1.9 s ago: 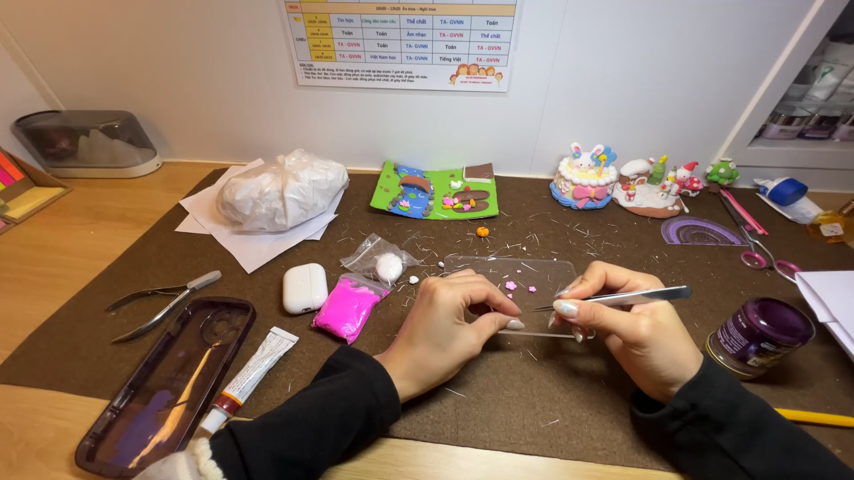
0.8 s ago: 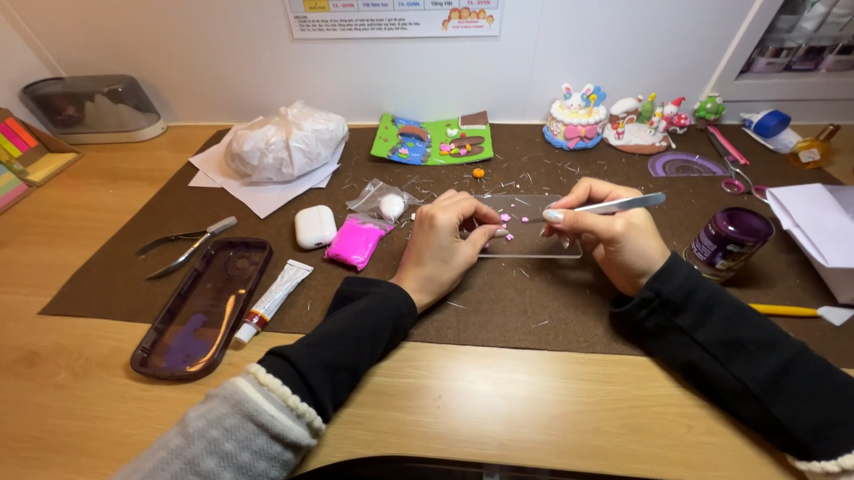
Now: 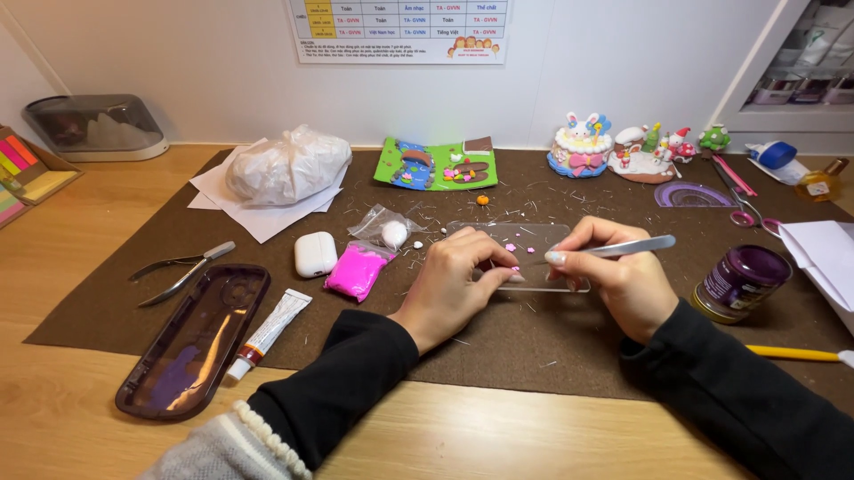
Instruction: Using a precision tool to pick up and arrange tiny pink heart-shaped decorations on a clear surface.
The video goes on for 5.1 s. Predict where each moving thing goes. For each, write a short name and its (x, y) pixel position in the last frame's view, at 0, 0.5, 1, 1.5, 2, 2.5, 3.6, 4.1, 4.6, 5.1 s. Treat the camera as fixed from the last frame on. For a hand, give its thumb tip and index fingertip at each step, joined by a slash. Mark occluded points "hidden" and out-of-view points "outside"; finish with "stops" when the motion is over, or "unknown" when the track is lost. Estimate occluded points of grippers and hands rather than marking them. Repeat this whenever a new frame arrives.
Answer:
metal tweezers: (608, 251) (605, 258) (602, 260) (602, 258) (585, 268) (581, 268) (584, 266) (581, 267) (587, 264) (580, 267)
left hand: (513, 272)/(515, 266) (524, 279)/(517, 274) (526, 282)/(519, 277) (516, 294)/(507, 261) (521, 297)/(513, 271) (521, 297)/(515, 273) stops
right hand: (551, 258)/(554, 255) (547, 264)/(548, 261) (546, 267)/(546, 265) (550, 264)/(551, 254) (542, 270)/(541, 263) (539, 269)/(538, 262) (544, 270)/(540, 266) (542, 273)/(538, 269) (546, 264)/(542, 260) (543, 269)/(538, 268)

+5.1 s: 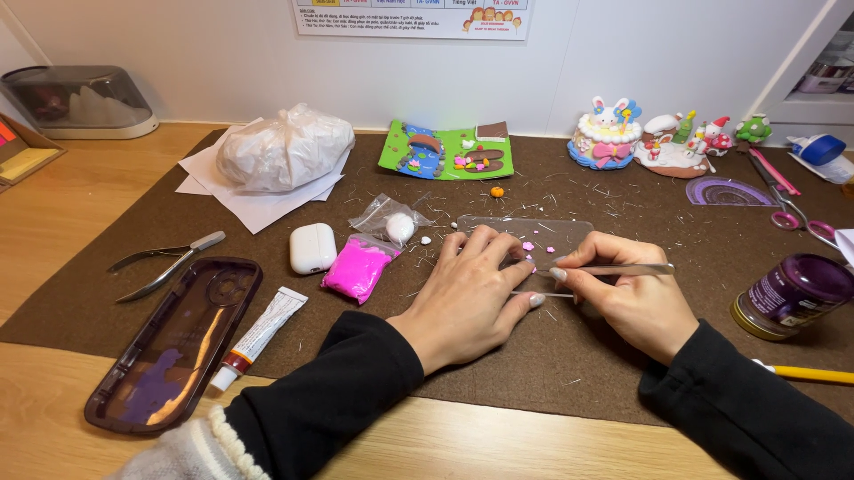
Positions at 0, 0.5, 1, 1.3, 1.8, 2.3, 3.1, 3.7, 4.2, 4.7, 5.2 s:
right hand: (565, 272)/(559, 270) (564, 272)/(562, 266) (571, 264)/(568, 256) (572, 264)/(569, 256) (559, 273)/(555, 269) (559, 272)/(555, 269) (568, 272)/(563, 266) (561, 274)/(556, 273) (561, 274)/(557, 273) (562, 273)/(558, 272) (564, 270)/(561, 266)

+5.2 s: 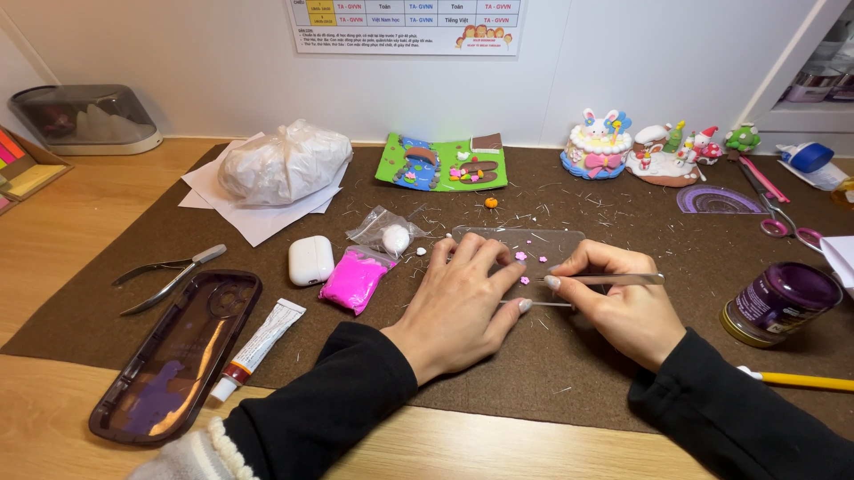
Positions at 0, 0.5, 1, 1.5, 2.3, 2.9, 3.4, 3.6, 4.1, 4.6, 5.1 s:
metal tweezers: (598, 280) (611, 273) (629, 264) (634, 255) (629, 258) (665, 290) (677, 319) (679, 318) (684, 324) stops
tiny pink clay flower: (524, 280) (524, 280) (524, 280) (524, 280) hidden hidden (575, 256) (578, 257) (583, 260) stops
left hand: (521, 306)/(521, 276) (520, 300)/(521, 274) (527, 304)/(522, 277) (524, 301)/(524, 276) (535, 306)/(527, 303) (536, 249)/(537, 251) (563, 258)/(571, 259) (566, 258)/(576, 261) stops
right hand: (555, 280)/(553, 276) (566, 271)/(564, 266) (576, 262)/(576, 257) (573, 259)/(580, 258) (568, 262)/(575, 261) (599, 257)/(607, 221) (613, 286)/(634, 278) (615, 288)/(635, 278) (618, 293)/(634, 286) stops

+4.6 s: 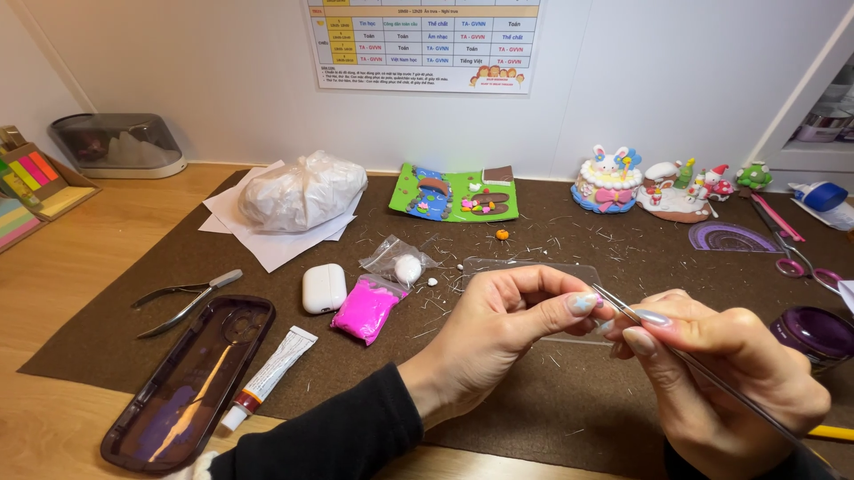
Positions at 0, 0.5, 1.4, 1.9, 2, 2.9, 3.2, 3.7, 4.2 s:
metal tweezers: (702, 369) (703, 370) (702, 369) (704, 368) (704, 368) (678, 357) (687, 361) (663, 351) (667, 360)
right hand: (633, 337)/(653, 331) (634, 340)/(656, 330) (633, 343)/(655, 329) (635, 346)/(656, 329) (633, 346)/(659, 327) (598, 319)/(595, 298) (602, 316)/(602, 303) (589, 325)/(592, 290) (592, 324)/(590, 301)

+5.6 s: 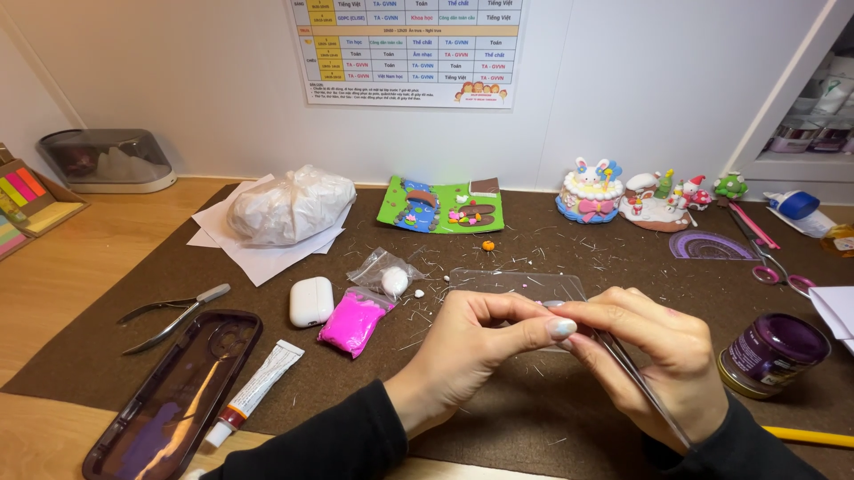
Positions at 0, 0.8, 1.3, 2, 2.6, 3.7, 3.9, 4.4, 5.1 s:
metal tweezers: (632, 372) (628, 362) (643, 331) (639, 332) (627, 337) (638, 340) (674, 309) (666, 308) (633, 307)
tiny pink clay flower: hidden (555, 318) hidden hidden hidden (527, 333) stops
left hand: (564, 331)/(564, 328) (551, 310)/(561, 321) (539, 332)/(529, 340) (542, 361)/(539, 339) (535, 368)/(532, 336) (432, 279)/(436, 259) (463, 311)/(466, 300) (466, 310)/(459, 312) (518, 321)/(512, 306)
right hand: (566, 338)/(554, 311) (562, 332)/(557, 307) (589, 302)/(574, 275) (589, 302)/(574, 278) (588, 308)/(570, 283) (586, 304)/(568, 280) (656, 253)/(589, 252) (617, 275)/(593, 259) (591, 311)/(571, 297)

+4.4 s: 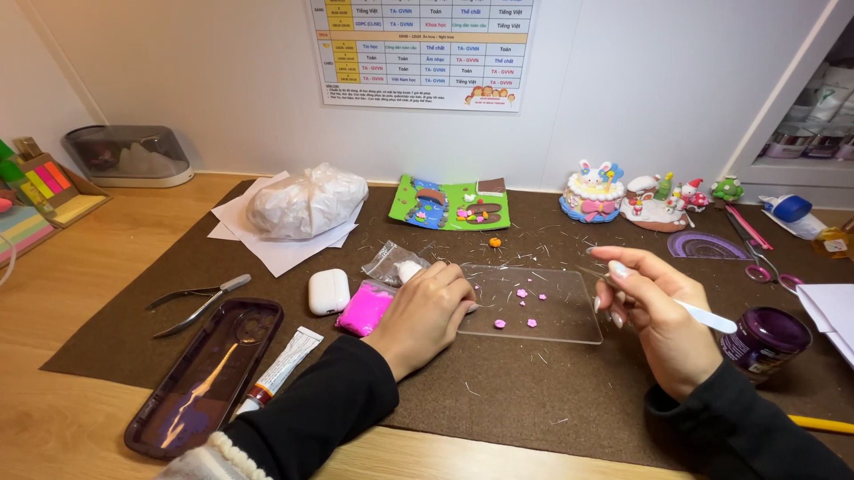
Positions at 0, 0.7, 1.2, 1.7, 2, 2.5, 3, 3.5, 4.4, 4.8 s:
metal tweezers: (660, 300) (631, 299) (628, 306) (629, 308) (629, 309) (629, 310) (638, 302) (632, 302) (647, 293) (637, 292)
left hand: (473, 302)/(466, 303) (524, 310)/(518, 296) (540, 323)/(541, 299) (541, 326)/(542, 303) (540, 326)/(542, 305) (543, 327)/(544, 306) (478, 303)/(507, 304) (502, 280)/(499, 297) (531, 315)/(532, 327) (525, 308)/(534, 325)
right hand: (616, 269)/(594, 254) (591, 302)/(573, 290) (588, 313)/(568, 305) (590, 312)/(571, 306) (589, 312)/(571, 312) (588, 310)/(576, 313) (598, 301)/(582, 304) (587, 302)/(576, 307) (597, 291)/(592, 279) (593, 295)/(586, 288)

